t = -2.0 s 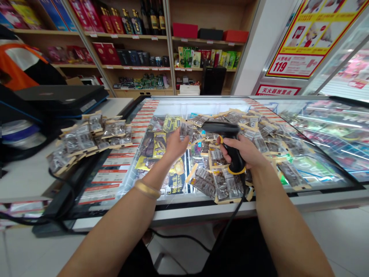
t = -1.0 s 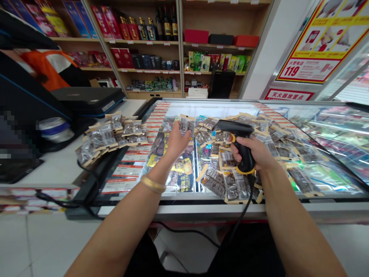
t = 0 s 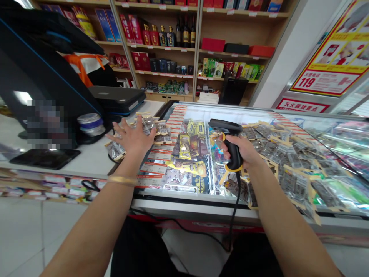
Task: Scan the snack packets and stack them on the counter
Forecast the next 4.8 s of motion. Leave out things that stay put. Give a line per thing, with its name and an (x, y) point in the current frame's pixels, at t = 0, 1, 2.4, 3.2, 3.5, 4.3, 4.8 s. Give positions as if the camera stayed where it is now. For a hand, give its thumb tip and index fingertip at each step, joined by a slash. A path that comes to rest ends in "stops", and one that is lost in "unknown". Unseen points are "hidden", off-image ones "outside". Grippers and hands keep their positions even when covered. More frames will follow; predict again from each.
black and yellow barcode scanner: (231, 139) (281, 147) (279, 152) (270, 146) (225, 137) (233, 139) (286, 148)
clear snack packet with tan edges: hidden (218, 138) (225, 130) (209, 120) (134, 112) (143, 124) (143, 124)
left hand: (155, 128)/(140, 118) (215, 140)/(213, 129) (233, 137)/(223, 137) (207, 122)/(205, 123) (135, 118)/(118, 108) (148, 118)/(138, 112) (232, 138)/(226, 134)
right hand: (224, 137)/(222, 139) (276, 143)/(268, 145) (274, 148)/(265, 150) (266, 144)/(256, 145) (218, 134)/(217, 137) (228, 134)/(226, 137) (283, 143)/(275, 145)

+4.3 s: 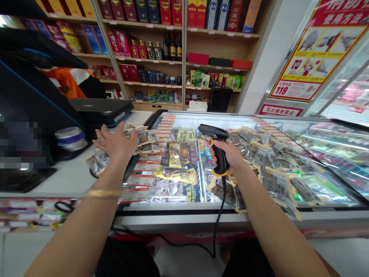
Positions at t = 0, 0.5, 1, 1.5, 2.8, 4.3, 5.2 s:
black and yellow barcode scanner: (217, 145) (266, 150) (266, 151) (263, 154) (230, 141) (269, 158) (256, 172)
clear snack packet with tan edges: hidden (211, 134) (211, 134) (207, 137) hidden (142, 136) (142, 136)
clear snack packet with tan edges: (223, 190) (223, 190) (223, 190) (223, 190) (223, 190) (227, 189) (208, 156)
left hand: (134, 129)/(124, 123) (219, 144)/(214, 140) (228, 151)/(221, 147) (210, 141)/(206, 141) unknown
right hand: (212, 141)/(211, 143) (263, 146)/(257, 148) (263, 147)/(255, 149) (258, 151)/(253, 153) (221, 141)/(221, 143) (261, 155)/(258, 158) (245, 173)/(248, 173)

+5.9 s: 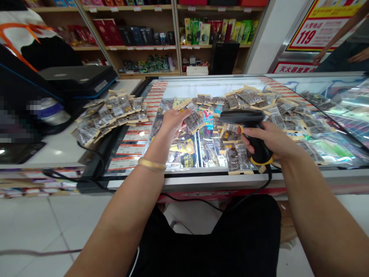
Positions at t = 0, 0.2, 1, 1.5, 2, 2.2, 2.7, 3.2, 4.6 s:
black and yellow barcode scanner: (251, 131) (230, 106) (193, 107) (266, 108) (265, 111) (264, 112) (257, 119) (254, 121) (209, 104)
clear snack packet with tan edges: (192, 117) (141, 88) (105, 99) (112, 101) (112, 101) (112, 101) (112, 101) (112, 101) hidden
clear snack packet with tan edges: hidden hidden hidden hidden (217, 116) (214, 109) (205, 100) (203, 99) (102, 99)
left hand: (195, 109)/(187, 110) (144, 81)/(135, 80) (115, 97)/(103, 90) (211, 110)/(203, 108) (217, 123)/(211, 121) (209, 113)/(204, 111) (205, 102)/(202, 101) (202, 101)/(202, 101) (105, 97)/(98, 95)
right hand: (238, 133)/(242, 133) (215, 107)/(218, 109) (182, 105)/(187, 108) (258, 104)/(254, 108) (258, 107)/(253, 112) (257, 109)/(253, 114) (249, 119)/(245, 123) (246, 121)/(243, 125) (198, 103)/(202, 106)

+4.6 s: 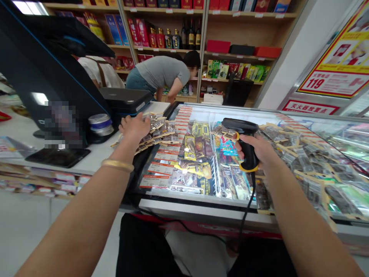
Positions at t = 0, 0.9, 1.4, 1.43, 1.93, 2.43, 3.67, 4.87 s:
black and yellow barcode scanner: (244, 138) (287, 145) (287, 146) (287, 146) (285, 148) (278, 154) (212, 134) (283, 151)
clear snack packet with tan edges: (148, 120) (166, 118) (166, 118) (166, 118) (166, 118) (166, 118) hidden hidden
clear snack packet with tan edges: hidden (231, 130) (218, 127) (218, 128) (223, 131) (228, 131) (151, 123) (159, 119)
clear snack packet with tan edges: hidden hidden (254, 135) (254, 135) (254, 135) (254, 135) hidden (233, 141)
left hand: (148, 118)/(142, 114) (227, 133)/(226, 128) (228, 142)/(215, 126) (228, 142)/(216, 126) (218, 125)/(216, 120) (221, 123)/(219, 118) (153, 117)/(145, 112) (234, 149)/(222, 137)
right hand: (236, 137)/(236, 138) (281, 141)/(274, 143) (279, 142)/(273, 144) (279, 142)/(273, 144) (277, 146)/(272, 149) (269, 155)/(267, 157) (204, 133)/(206, 135) (276, 148)/(271, 149)

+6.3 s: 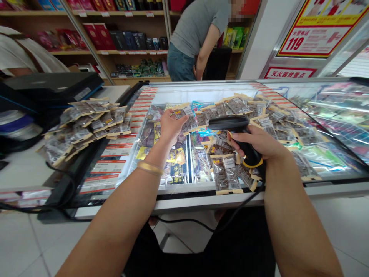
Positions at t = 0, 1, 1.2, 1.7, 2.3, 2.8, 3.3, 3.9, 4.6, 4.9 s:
black and yellow barcode scanner: (238, 135) (167, 130) (172, 127) (240, 116) (245, 120) (235, 131) (234, 133) (234, 132) (156, 120) (144, 130)
clear snack packet with tan edges: (185, 117) (94, 111) (94, 109) (94, 109) (94, 109) (94, 109) (94, 109) (94, 109) hidden hidden
clear snack packet with tan edges: hidden hidden hidden (201, 116) (201, 118) (179, 114) (180, 115) (181, 115) (92, 104) (97, 113)
left hand: (188, 116)/(179, 111) (105, 109)/(100, 102) (105, 105)/(99, 99) (182, 112)/(176, 106) (200, 128)/(192, 107) (182, 112)/(176, 110) (182, 111)/(177, 108) (182, 111)/(177, 109) (90, 98)/(80, 87) (112, 123)/(97, 108)
right hand: (227, 138)/(231, 140) (154, 132)/(165, 133) (159, 129)/(168, 130) (230, 113)/(229, 116) (236, 118)/(232, 121) (226, 133)/(227, 136) (223, 138)/(227, 139) (224, 137)/(227, 138) (141, 122)/(153, 124) (129, 131)/(141, 132)

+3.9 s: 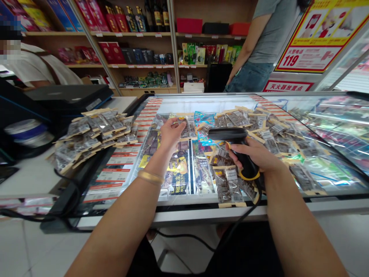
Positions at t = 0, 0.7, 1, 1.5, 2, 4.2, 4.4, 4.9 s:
black and yellow barcode scanner: (236, 145) (164, 132) (151, 141) (159, 141) (163, 140) (242, 140) stops
clear snack packet with tan edges: (186, 126) (103, 115) (106, 122) stops
left hand: (187, 123)/(181, 120) (103, 110)/(95, 100) (120, 132)/(108, 118) (138, 147)/(117, 126) (140, 149)/(127, 129) (193, 120)/(190, 117) stops
right hand: (227, 149)/(230, 150) (150, 134)/(160, 135) (137, 141)/(147, 142) (147, 141)/(155, 144) (151, 141)/(160, 143) (232, 141)/(233, 142) (230, 144)/(234, 144) (230, 144)/(233, 144)

